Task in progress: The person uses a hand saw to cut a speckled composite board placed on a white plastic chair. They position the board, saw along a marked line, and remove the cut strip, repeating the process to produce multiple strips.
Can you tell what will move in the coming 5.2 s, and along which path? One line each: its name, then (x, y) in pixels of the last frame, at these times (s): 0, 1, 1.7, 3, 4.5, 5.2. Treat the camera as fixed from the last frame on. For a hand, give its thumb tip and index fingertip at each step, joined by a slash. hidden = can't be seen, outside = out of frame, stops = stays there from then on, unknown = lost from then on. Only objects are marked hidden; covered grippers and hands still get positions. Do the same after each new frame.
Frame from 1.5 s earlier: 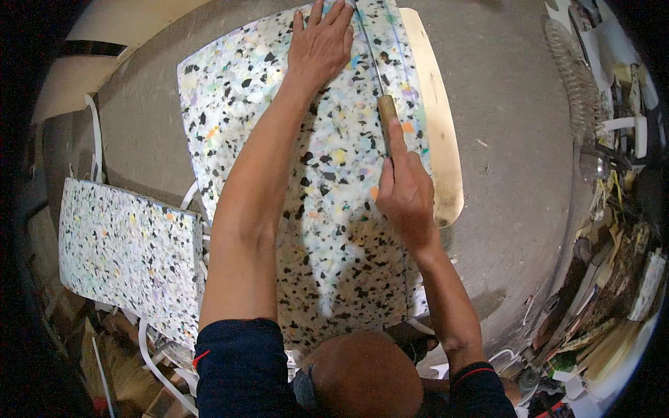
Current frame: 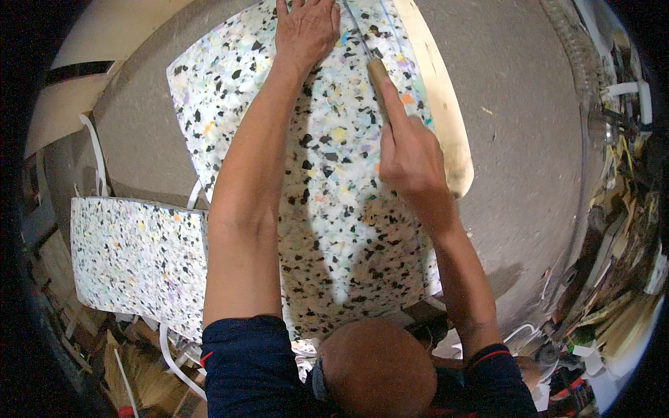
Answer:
long knife with wooden handle: (372, 60) (372, 51) (377, 63) (396, 127) (409, 200) (409, 197)
right hand: (392, 126)/(388, 78) (396, 113)/(386, 68) (398, 129)/(394, 85) (413, 194)/(414, 152) (417, 260)/(423, 224) (416, 257)/(422, 223)

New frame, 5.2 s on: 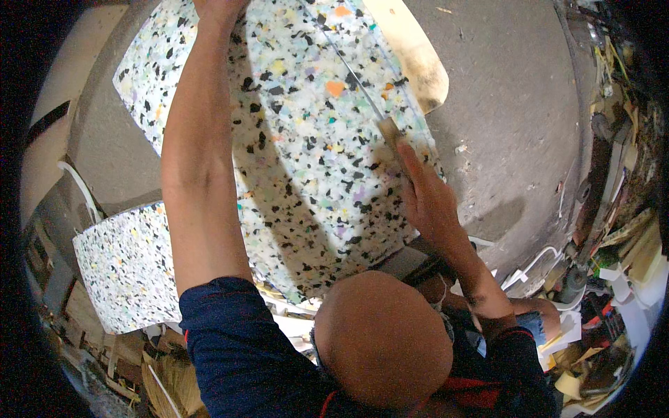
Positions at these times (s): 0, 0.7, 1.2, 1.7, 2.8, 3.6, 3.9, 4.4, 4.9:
long knife with wooden handle: (380, 116) (360, 90) (391, 151) (386, 79) (362, 43) (388, 114) (370, 69) (380, 95) (378, 93)
large speckled foam sheet: (272, 94) (272, 94) (274, 104) (240, 48) (269, 40) stops
left hand: outside outside (170, 99)/(133, 117) (115, 80)/(121, 81) (332, 41)/(307, 8) (331, 41)/(303, 9) stops
right hand: (406, 182)/(401, 141) (396, 165)/(387, 124) (412, 208)/(410, 176) (414, 147)/(412, 99) (391, 116)/(388, 66) (404, 181)/(409, 136) (398, 143)/(396, 97) (401, 166)/(403, 120) (400, 168)/(400, 124)

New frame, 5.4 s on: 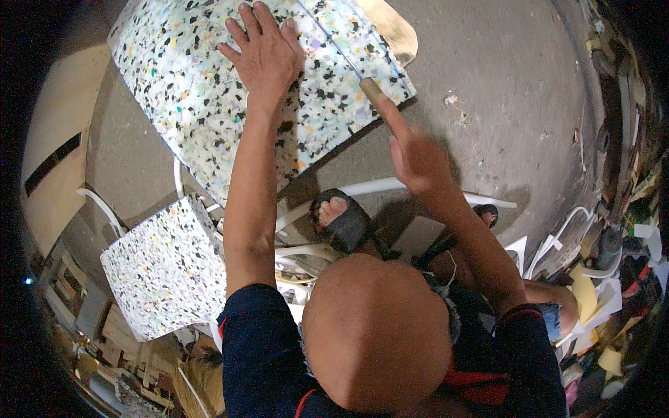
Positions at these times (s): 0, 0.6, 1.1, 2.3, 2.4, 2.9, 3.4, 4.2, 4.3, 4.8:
long knife with wooden handle: (362, 78) (381, 103) (363, 51) (372, 71) (368, 65) (384, 89) (390, 101) (418, 143) (422, 148) (385, 84)
large speckled foam sheet: (235, 34) (245, 47) (236, 42) (226, 27) stops
left hand: (290, 25)/(258, 4) (342, 123)/(338, 82) (348, 77)/(329, 40) (343, 48)/(323, 14) (333, 52)/(321, 17) (333, 49)/(322, 14) unknown
right hand: (398, 150)/(390, 103) (409, 164)/(405, 120) (400, 117)/(388, 70) (404, 134)/(397, 90) (398, 125)/(391, 82) (410, 146)/(406, 110) (416, 153)/(409, 118) (436, 180)/(429, 154) (442, 179)/(435, 153) (418, 146)/(412, 106)

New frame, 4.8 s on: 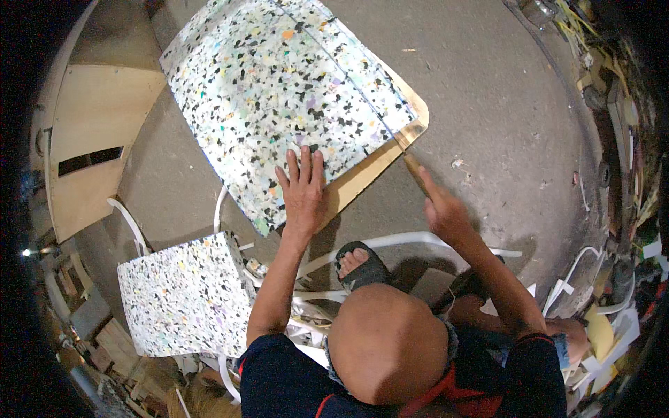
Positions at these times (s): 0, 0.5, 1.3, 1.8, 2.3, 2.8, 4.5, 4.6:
long knife with wooden handle: (403, 152) (355, 84) (441, 190) (395, 151) (383, 136) (395, 150) (308, 65) (305, 64)
large speckled foam sheet: (270, 92) (270, 92) (274, 95) (288, 133) (293, 135) (286, 164) (196, 205) (196, 205)
narrow speckled foam strip: hidden hidden (362, 57) (359, 79) (359, 78) (359, 75) (327, 137) (325, 133)
left hand: (315, 185)/(315, 153) (318, 185)/(315, 152) (288, 217)/(282, 178) (360, 263)/(360, 244) (245, 179)/(216, 191) (247, 224)/(238, 227) (302, 110)/(286, 120) (299, 110)/(282, 120)
right hand: (430, 205)/(425, 170) (394, 135)/(375, 95) (461, 237)/(461, 202) (426, 205)/(420, 163) (411, 185)/(396, 144) (429, 199)/(426, 161) (337, 114)/(341, 96) (335, 115)/(339, 96)

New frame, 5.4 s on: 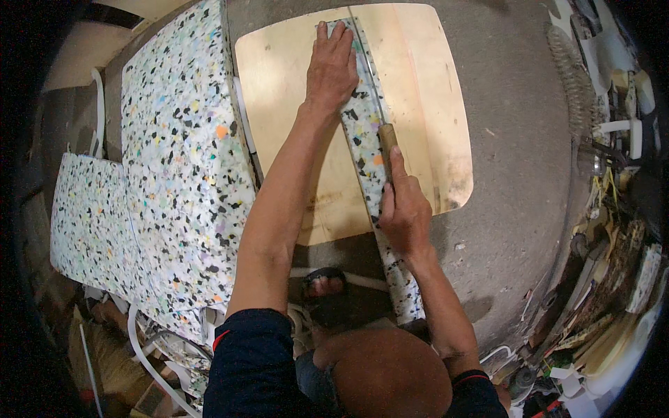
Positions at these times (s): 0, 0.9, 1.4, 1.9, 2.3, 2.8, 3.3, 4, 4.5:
long knife with wooden handle: (384, 121) (382, 120) (382, 121) (382, 120) (378, 97) (379, 105) (381, 107) (378, 102) (381, 115)
left hand: (351, 53)/(349, 33) (322, 40)/(318, 21) (339, 46)/(342, 21) stops
right hand: (391, 190)/(397, 149) (394, 186)/(399, 146) (395, 187)/(398, 147) (393, 188)/(397, 147) (386, 160)/(391, 117) (390, 168)/(394, 127) (390, 170)/(395, 128) (394, 166)/(396, 123) (394, 180)/(398, 136)

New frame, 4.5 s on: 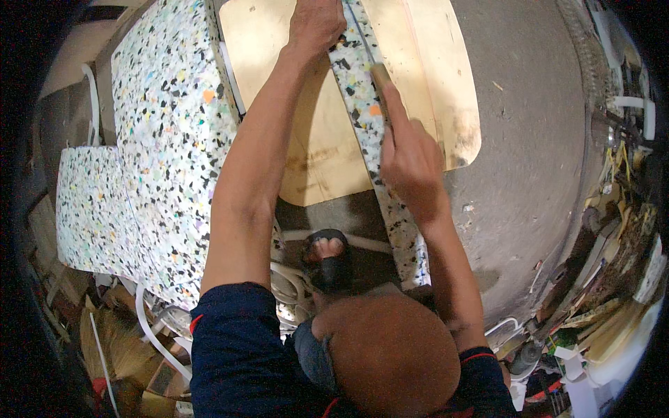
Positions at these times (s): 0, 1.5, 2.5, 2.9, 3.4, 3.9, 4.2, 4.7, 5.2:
long knife with wooden handle: (375, 64) (389, 114) (397, 138) (398, 140) (398, 158) (399, 197) (402, 165) (400, 98) (402, 124)
narrow speckled foam strip: (372, 111) (372, 111) (372, 111) (372, 111) (372, 111) (372, 111) (372, 98) (373, 72) (376, 82)
left hand: (328, 0)/outside outside outside outside outside (328, 23)/(294, 18) (339, 56)/(323, 66) (364, 51)/(355, 21) (361, 52)/(353, 22)
right hand: (393, 132)/(394, 85) (404, 183)/(405, 144) (406, 202)/(410, 161) (411, 209)/(414, 171) (405, 221)/(411, 186) (402, 253)/(409, 223) (404, 226)/(413, 188) (412, 165)/(415, 124) (411, 186)/(414, 145)

